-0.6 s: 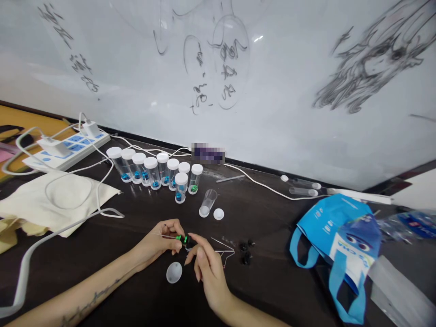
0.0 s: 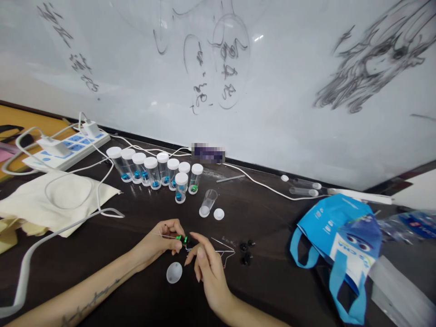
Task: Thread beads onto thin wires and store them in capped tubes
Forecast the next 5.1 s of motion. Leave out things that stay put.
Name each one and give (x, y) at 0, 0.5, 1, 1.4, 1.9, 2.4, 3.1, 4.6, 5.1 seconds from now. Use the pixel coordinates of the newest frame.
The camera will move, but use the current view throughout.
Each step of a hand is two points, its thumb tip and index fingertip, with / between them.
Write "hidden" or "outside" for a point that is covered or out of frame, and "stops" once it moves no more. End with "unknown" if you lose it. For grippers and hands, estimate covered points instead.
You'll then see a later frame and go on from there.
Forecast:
wire with green beads: (181, 239) (182, 238) (182, 239) (182, 239) (185, 248) (184, 253) (179, 247) (205, 201) (204, 205)
clear plastic tube: (208, 203) (208, 203) (208, 203) (208, 203) (208, 203) (208, 203) (208, 203) (212, 192) (210, 197)
left hand: (186, 246)/(181, 239) (186, 246)/(181, 239) (186, 246)/(181, 238) (186, 247)/(181, 240) (187, 255)/(183, 246) (185, 260)/(185, 252) (183, 237)/(192, 246) (216, 205)/(215, 187) (216, 208)/(219, 190)
right hand: (200, 246)/(190, 234) (200, 247)/(190, 234) (200, 247)/(189, 239) (204, 245)/(191, 242) (192, 252)/(188, 257) (190, 256)/(187, 273) (205, 249)/(201, 240) (237, 195)/(220, 190) (240, 205)/(217, 198)

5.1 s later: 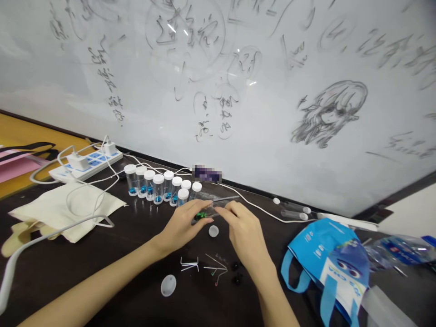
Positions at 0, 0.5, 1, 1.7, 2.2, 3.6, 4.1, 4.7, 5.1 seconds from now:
wire with green beads: (201, 215) (201, 229) (201, 236) (197, 227) (190, 229) (196, 234) (184, 235) (188, 230) (186, 225)
clear plastic tube: (206, 212) (199, 229) (200, 229) (194, 221) (189, 223) (197, 227) (191, 230) (192, 223) (190, 220)
white tube cap: (213, 231) (213, 231) (213, 231) (213, 231) (213, 231) (214, 231) (215, 216) (192, 245) (192, 242)
left hand: (211, 219)/(214, 203) (211, 217)/(215, 207) (208, 219)/(199, 226) (204, 208)/(199, 189) (200, 201)/(204, 193) (208, 211)/(213, 198) (213, 224)/(210, 212) (209, 214)/(205, 204) (207, 210)/(204, 201)
right hand: (230, 216)/(212, 210) (222, 211)/(213, 205) (216, 233)/(217, 221) (195, 272)/(188, 266) (196, 261)/(191, 265) (219, 229)/(218, 218) (214, 221)/(211, 211) (213, 230)/(209, 222) (194, 248)/(190, 232)

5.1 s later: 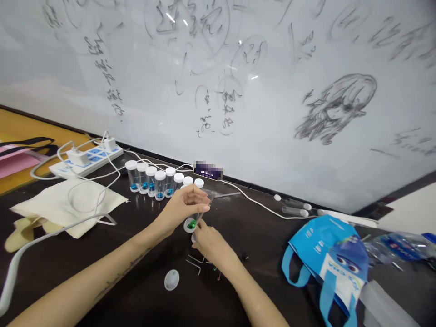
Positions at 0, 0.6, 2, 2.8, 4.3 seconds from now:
clear plastic tube: (194, 217) (207, 207) (203, 213) (196, 209) (196, 209)
white tube cap: (194, 238) (220, 205) (209, 204) (200, 198) (200, 198)
clear plastic tube: (295, 212) (295, 212) (295, 212) (293, 210) (222, 213)
left hand: (211, 207)/(207, 197) (215, 214)/(212, 206) (190, 188)/(187, 173) (177, 178)/(176, 167) (199, 209)/(197, 204)
right hand: (196, 244)/(193, 228) (220, 212)/(216, 199) (210, 208)/(203, 196) (282, 201)/(284, 197) unknown

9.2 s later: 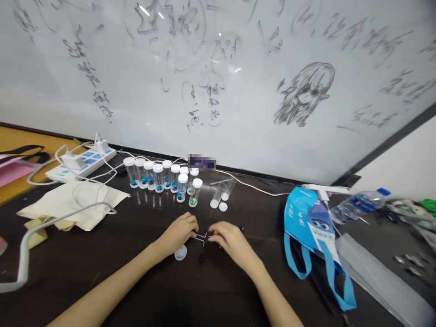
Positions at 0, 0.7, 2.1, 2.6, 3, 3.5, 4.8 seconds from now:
small translucent round dish: (181, 253) (181, 253) (181, 253) (181, 253) (181, 253) (181, 253) (181, 271)
thin bent wire: (200, 236) (192, 220) hidden hidden hidden (189, 230) (192, 277)
left hand: (197, 230)/(197, 235) (185, 219)/(186, 225) (205, 268)/(203, 251) (204, 264)/(202, 258) (202, 254)/(201, 247) (184, 224)/(186, 231) (181, 279)/(187, 266)
right hand: (211, 237)/(211, 236) (217, 232)/(216, 238) (212, 243)/(210, 249) (205, 251)/(205, 254) (199, 255)/(203, 259) (210, 247)/(206, 233) (210, 276)/(197, 280)

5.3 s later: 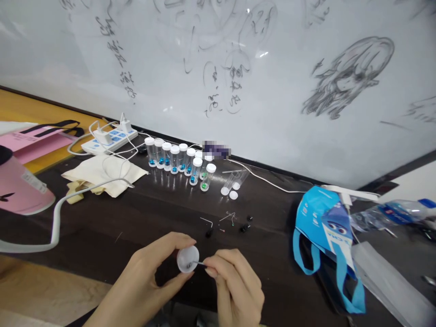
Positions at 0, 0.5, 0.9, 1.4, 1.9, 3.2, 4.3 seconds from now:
left hand: (186, 266)/(195, 245) (184, 269)/(197, 250) stops
right hand: (217, 263)/(203, 269) (213, 263)/(198, 273) (211, 264)/(195, 275) (211, 263)/(196, 275) (209, 269)/(195, 265) (214, 276)/(202, 273) (211, 279)/(198, 274)

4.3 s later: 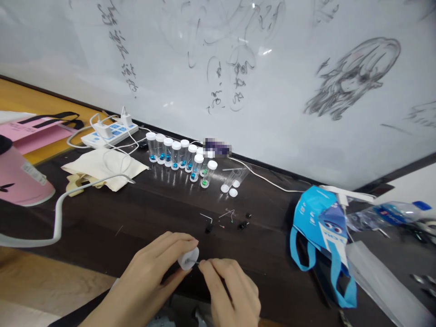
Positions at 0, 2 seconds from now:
small translucent round dish: (188, 258) (196, 247)
thin bent wire: (196, 263) (242, 227)
right hand: (213, 273)/(200, 267) (241, 230)/(242, 238)

